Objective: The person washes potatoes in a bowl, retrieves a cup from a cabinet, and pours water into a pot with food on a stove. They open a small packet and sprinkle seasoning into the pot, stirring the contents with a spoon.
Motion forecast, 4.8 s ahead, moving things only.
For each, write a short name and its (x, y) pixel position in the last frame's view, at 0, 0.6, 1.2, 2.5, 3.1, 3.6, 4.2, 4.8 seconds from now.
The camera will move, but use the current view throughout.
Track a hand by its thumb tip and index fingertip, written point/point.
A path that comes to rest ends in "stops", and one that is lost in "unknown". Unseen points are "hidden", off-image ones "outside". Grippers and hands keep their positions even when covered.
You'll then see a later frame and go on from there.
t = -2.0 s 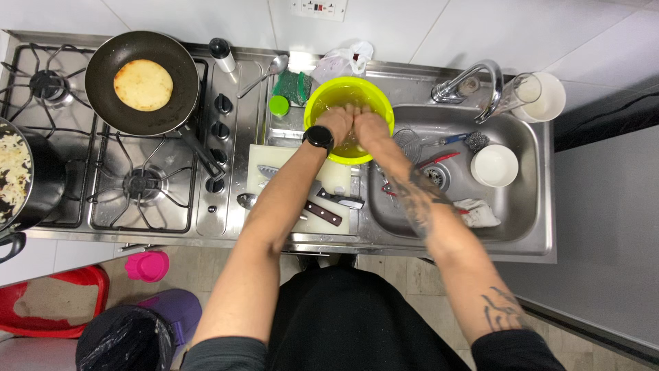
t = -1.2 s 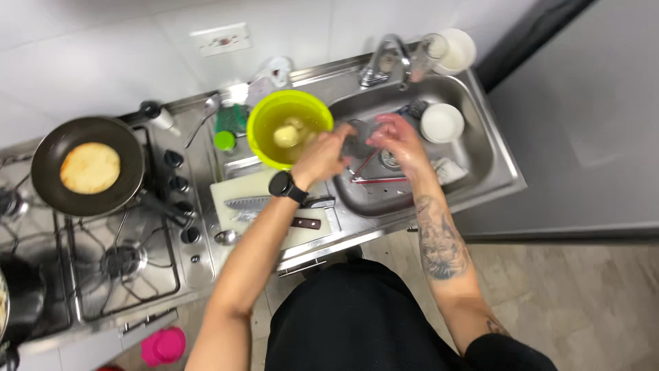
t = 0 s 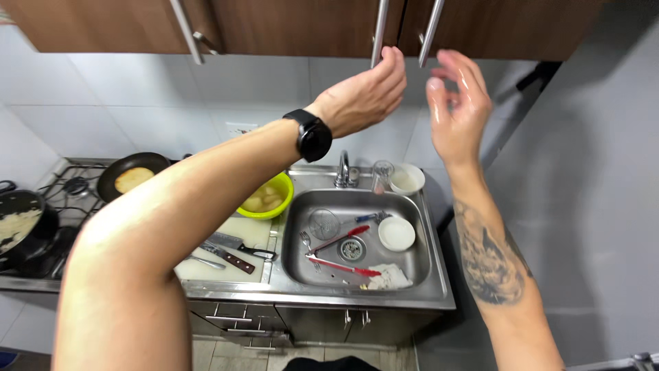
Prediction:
white printed mug: hidden outside outside outside (450, 19) (381, 204) (350, 199) (347, 196)
brown cabinet door with metal handle: (307, 27) (299, 13) (121, 145) stops
brown cabinet door with metal handle: (494, 28) (624, 20) (616, 42) (616, 42) (616, 42) hidden hidden hidden
left hand: (392, 101)/(391, 75) (334, 120)/(342, 105) (307, 242)/(303, 222) (360, 208)/(348, 199) (345, 211)/(352, 197) (325, 193)/(328, 191) (363, 186)/(365, 183) (359, 186)/(358, 186)
right hand: (436, 80)/(437, 60) (593, 128)/(608, 107) (391, 47)/(389, 42) outside (454, 66)/(458, 72) (389, 230)/(380, 234) (351, 216)/(349, 230) (348, 213)/(346, 227)

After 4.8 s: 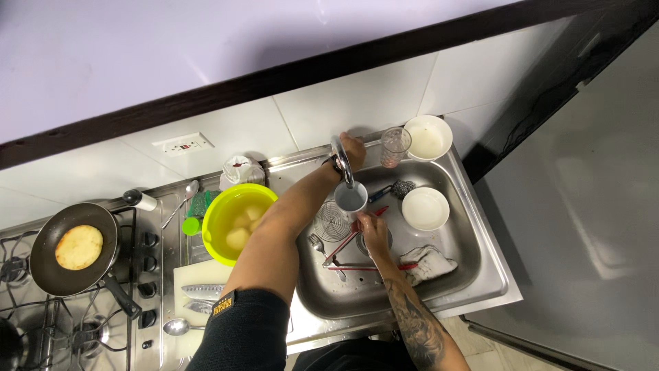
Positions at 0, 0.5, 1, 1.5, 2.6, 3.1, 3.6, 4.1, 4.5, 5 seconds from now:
white printed mug: (351, 199) (351, 199) (354, 200) (356, 199) (315, 315) outside outside outside outside outside
black stove knob: (148, 318) (148, 318) (148, 318) (148, 318) hidden (164, 302) (165, 299) (133, 322) (141, 318) (141, 318)
faucet knob: (353, 148) (353, 149) (355, 148) (356, 147) hidden (331, 163) stops
left hand: (357, 153)/(356, 153) (357, 156)/(355, 155) (358, 155)/(356, 154) (359, 151)/(357, 154) (250, 312)/(250, 310) (152, 288)/(155, 280) (157, 285)/(156, 287) (113, 315)/(118, 316) outside outside
right hand: (357, 212)/(359, 231) (358, 212)/(358, 232) (361, 214)/(361, 234) (364, 213)/(364, 232) (342, 314)/(341, 336) outside outside (12, 358)/outside outside outside

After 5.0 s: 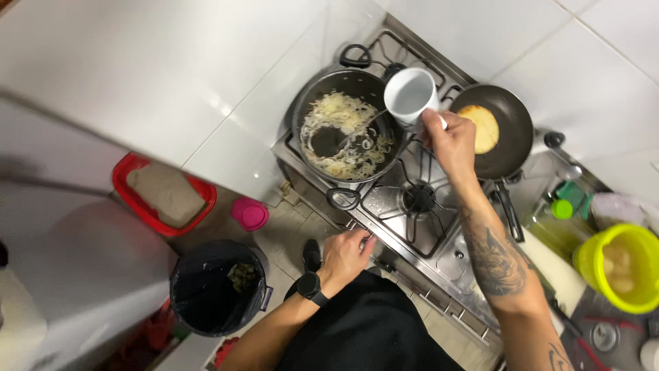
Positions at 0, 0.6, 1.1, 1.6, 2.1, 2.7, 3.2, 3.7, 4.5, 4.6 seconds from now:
white printed mug: (412, 98) (512, 208) (573, 294) (564, 254) (577, 257) stops
metal spoon: (505, 282) (505, 282) (505, 282) (506, 278) (515, 294) (366, 120) (383, 140) (377, 139) (343, 154) (379, 157)
left hand: (374, 242)/(369, 240) (408, 269)/(404, 266) (497, 309)/(498, 296) (497, 287)/(492, 289) (491, 286)/(488, 293) (374, 235)/(367, 219) (341, 219)/(339, 207) (343, 217)/(345, 215) (345, 215)/(346, 212) (339, 213)/(340, 209)
right hand: (421, 112)/(429, 144) (519, 238)/(498, 261) (575, 310)/(553, 325) (573, 268)/(558, 286) (521, 296)/(525, 286) (393, 122)/(397, 126) (407, 142)/(408, 144) (401, 143)/(402, 144) (377, 155)/(378, 161) (409, 151)/(412, 157)

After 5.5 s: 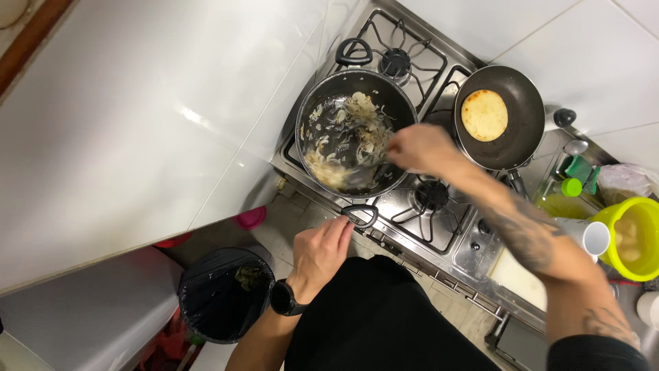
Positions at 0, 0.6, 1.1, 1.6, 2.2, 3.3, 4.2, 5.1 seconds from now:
metal spoon: (362, 167) (354, 119) (384, 119) (377, 113) (402, 194) hidden hidden hidden
left hand: (354, 227)/(351, 221) (358, 231)/(354, 222) (360, 231)/(355, 222) (365, 231)/(362, 223) (443, 266)/(443, 253) outside/(426, 352) outside outside
right hand: (385, 154)/(389, 155) (380, 131)/(382, 135) (413, 140)/(411, 139) (390, 144)/(392, 144) (414, 227)/(418, 221) (453, 353)/(434, 323) (355, 344)/(360, 329) outside

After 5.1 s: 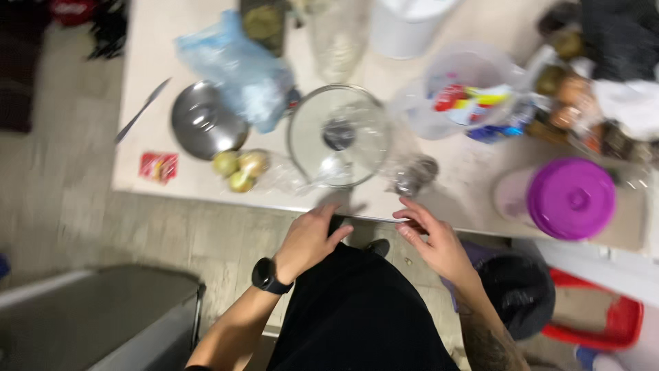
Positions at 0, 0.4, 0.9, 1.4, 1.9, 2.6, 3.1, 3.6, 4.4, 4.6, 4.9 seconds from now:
red seasoning packet: (159, 166) (159, 166) (151, 166) (132, 167) (312, 169) outside outside outside outside outside outside
left hand: (349, 230)/(338, 208) (292, 231)/(276, 211) (174, 177)/(137, 168) (137, 174)/(143, 176) (286, 166)/(299, 161) outside outside outside outside outside outside
right hand: (400, 233)/(398, 202) (338, 224)/(332, 186) (311, 220)/(304, 187) (270, 200)/(262, 172) (343, 190)/(349, 194) outside outside outside outside outside outside

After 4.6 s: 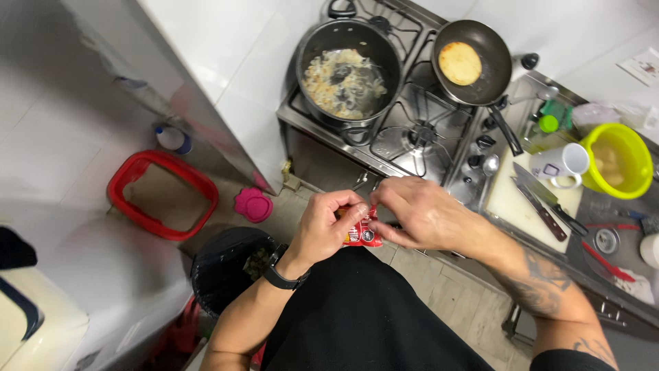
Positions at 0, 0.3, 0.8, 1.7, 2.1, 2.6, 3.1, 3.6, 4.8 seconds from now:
red seasoning packet: (361, 231) (326, 240) (230, 285) (110, 345) (115, 325) (147, 288) (186, 275) (289, 197) (405, 88)
left hand: (366, 203)/(368, 216) (331, 214)/(330, 226) (228, 255)/(234, 260) (81, 359)/(96, 345) (92, 336)/(94, 333) (132, 312)/(128, 317) (158, 281)/(157, 288) (226, 225)/(224, 239) (333, 143)/(321, 145)
right hand: (369, 222)/(378, 208) (328, 232)/(351, 220) (234, 283)/(255, 260) (166, 326)/(182, 314) (192, 307)/(194, 300) (163, 302)/(144, 253) (195, 293)/(179, 256) (298, 211)/(296, 182) (407, 107)/(407, 83)

